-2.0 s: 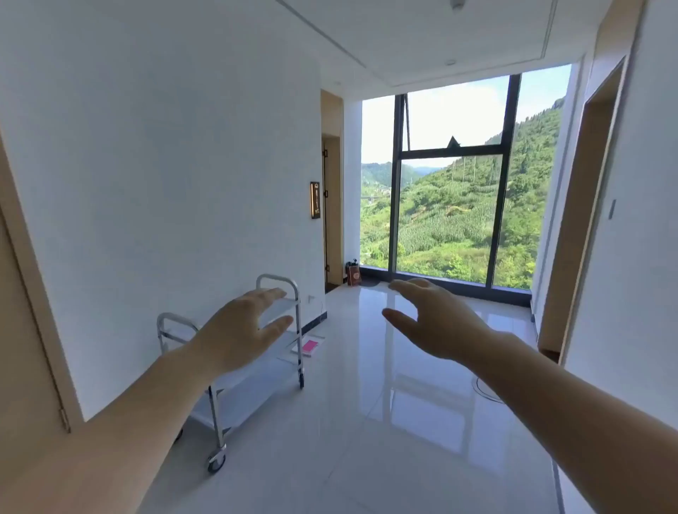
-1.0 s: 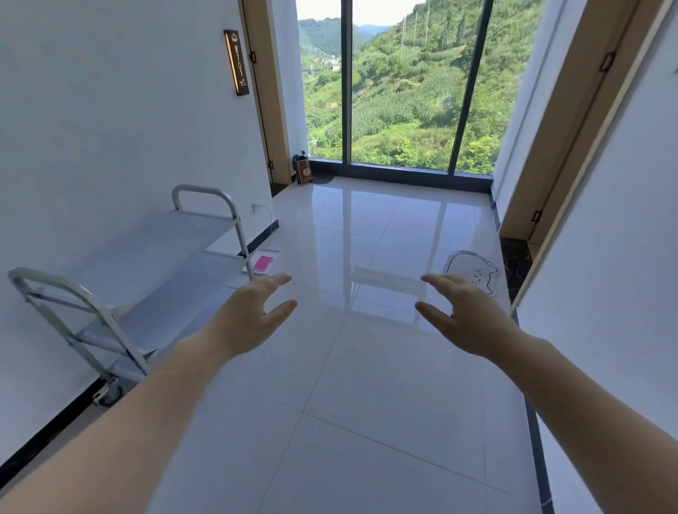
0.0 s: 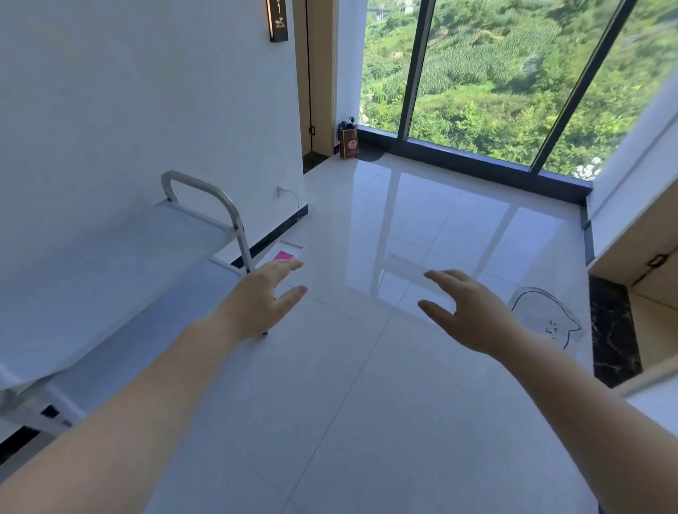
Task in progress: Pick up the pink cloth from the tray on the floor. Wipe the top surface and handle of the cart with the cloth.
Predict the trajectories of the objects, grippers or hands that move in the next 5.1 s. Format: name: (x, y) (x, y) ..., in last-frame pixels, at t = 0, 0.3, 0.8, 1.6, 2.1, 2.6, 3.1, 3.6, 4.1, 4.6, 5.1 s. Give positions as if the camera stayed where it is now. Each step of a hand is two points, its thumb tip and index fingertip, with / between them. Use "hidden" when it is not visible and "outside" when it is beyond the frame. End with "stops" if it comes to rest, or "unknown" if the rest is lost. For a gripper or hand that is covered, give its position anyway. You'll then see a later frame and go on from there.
pink cloth: (283, 256) (283, 256) (283, 256) (283, 256) (283, 256) (283, 256) (283, 256) (283, 256) (283, 256) (275, 253) (245, 198)
left hand: (302, 286)/(301, 257) (324, 238)/(321, 219) (352, 191)/(346, 180) (309, 152)/(303, 149) (308, 139)/(300, 138) (278, 148)/(269, 149) (265, 181)/(260, 184) (273, 236)/(267, 238) (275, 256)/(267, 257) (268, 250)/(260, 250) (248, 193)/(240, 195)
right hand: (421, 302)/(425, 271) (413, 246)/(416, 225) (404, 170)/(399, 157) (350, 135)/(345, 129) (329, 125)/(321, 123) (287, 134)/(279, 134) (278, 165)/(270, 169) (285, 227)/(280, 230) (287, 251)/(280, 254) (276, 244)/(279, 245) (243, 183)/(241, 186)

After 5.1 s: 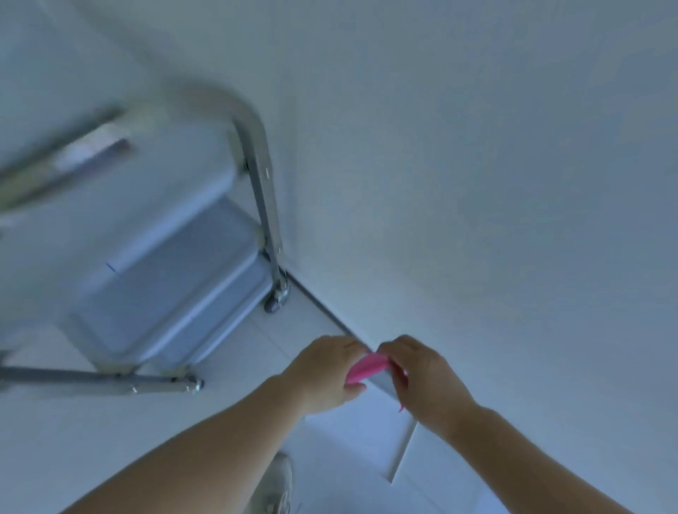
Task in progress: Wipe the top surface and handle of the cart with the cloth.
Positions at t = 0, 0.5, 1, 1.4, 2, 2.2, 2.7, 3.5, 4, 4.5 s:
pink cloth: (371, 367) hidden hidden hidden hidden outside outside outside outside outside

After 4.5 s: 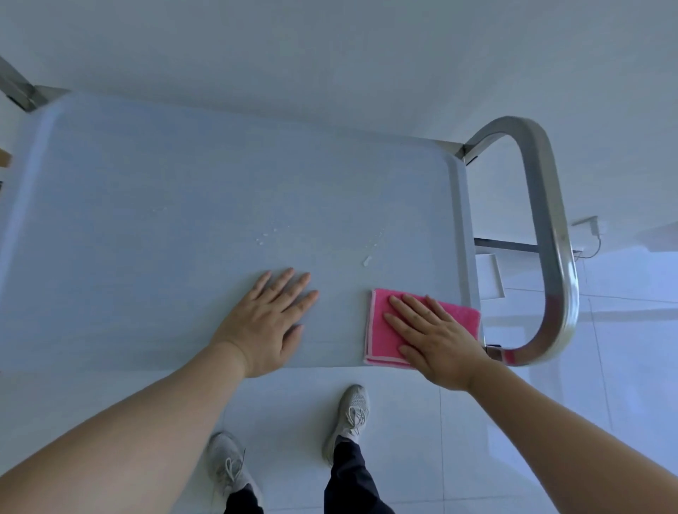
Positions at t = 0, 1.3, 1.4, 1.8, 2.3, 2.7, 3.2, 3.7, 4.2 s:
pink cloth: (418, 330) (395, 238) (389, 265) (382, 312) (413, 211) (388, 172) (365, 295) (362, 301) (312, 304)
left hand: (297, 326)/(306, 296) (300, 326)/(310, 293) (300, 326)/(310, 293) (301, 325)/(311, 291) (301, 326)/(313, 293) (301, 323)/(313, 291) (294, 318)/(302, 291) (180, 311)/(182, 284) (177, 314)/(185, 279)
right hand: (400, 345)/(388, 310) (372, 243)/(375, 212) (365, 273)/(367, 240) (359, 329)/(354, 291) (388, 206)/(393, 176) (364, 164)/(373, 137) (336, 299)/(342, 264) (335, 301)/(341, 263) (288, 320)/(279, 283)

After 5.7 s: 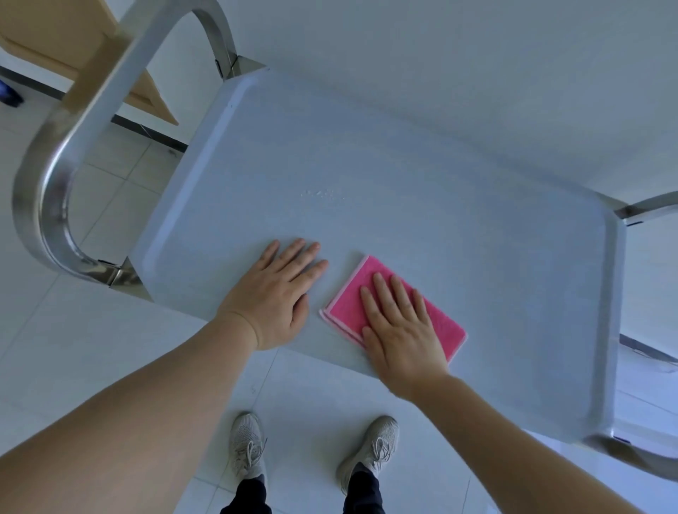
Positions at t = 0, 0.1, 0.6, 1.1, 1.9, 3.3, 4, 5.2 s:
pink cloth: (394, 319) (392, 331) (443, 267) (449, 180) (365, 296) (371, 136) (282, 223) (293, 103)
left hand: (305, 294)/(317, 264) (305, 294)/(317, 264) (303, 294)/(317, 263) (303, 292)/(309, 258) (270, 264)/(275, 244) (215, 244)/(227, 217) (200, 240)/(207, 210) (206, 244)/(216, 225)
right hand: (365, 327)/(366, 288) (363, 339)/(362, 299) (419, 270)/(417, 233) (426, 168)/(434, 140) (339, 305)/(333, 264) (344, 133)/(343, 102) (250, 231)/(244, 194) (263, 100)/(261, 68)

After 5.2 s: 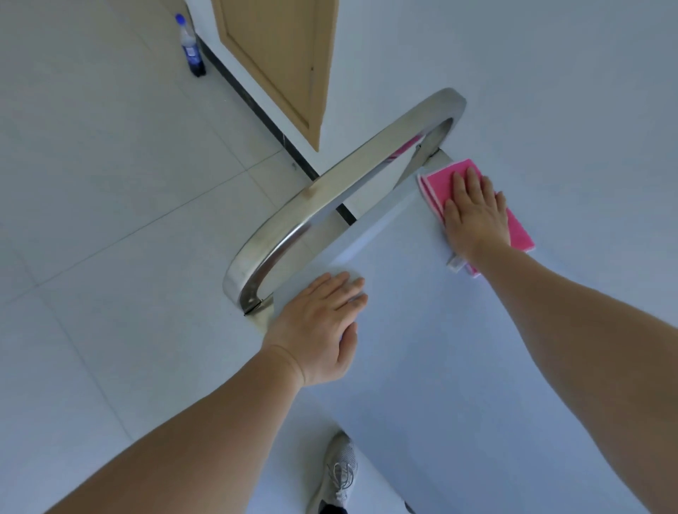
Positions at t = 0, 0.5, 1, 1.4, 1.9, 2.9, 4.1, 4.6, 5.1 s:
pink cloth: (474, 215) (429, 210) (404, 243) (345, 305) (317, 346) (203, 332) (429, 483) outside outside
left hand: (351, 323)/(359, 299) (352, 325)/(358, 301) (285, 401)/(303, 380) (228, 470)/(254, 445) (201, 498)/(233, 468) outside outside outside outside
right hand: (449, 201)/(458, 171) (397, 203)/(405, 169) (381, 278)/(373, 206) (308, 305)/(314, 258) (278, 346)/(283, 297) (244, 347)/(205, 338) outside/(395, 472) outside outside

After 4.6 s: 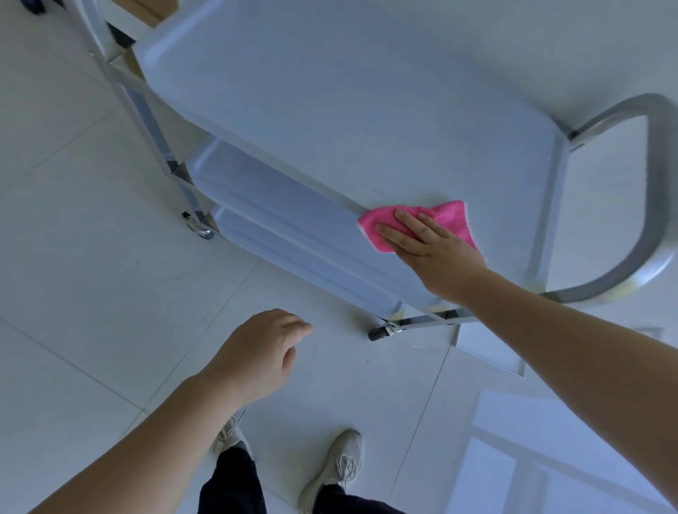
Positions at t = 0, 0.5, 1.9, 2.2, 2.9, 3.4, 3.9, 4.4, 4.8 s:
pink cloth: (418, 229) (512, 280) outside outside (656, 234) (645, 203) (640, 127) (624, 108) (619, 57)
left hand: (287, 345)/(309, 330) (371, 338)/(391, 322) outside outside (628, 153)/(631, 165) (617, 80)/(621, 96) (630, 31)/(629, 47) (597, 3)/(594, 21) outside
right hand: (416, 258)/(385, 231) (513, 327)/(480, 290) outside outside (657, 234)/outside (659, 201)/outside (643, 135)/(677, 123) (614, 140)/(628, 140) (634, 57)/(624, 63)

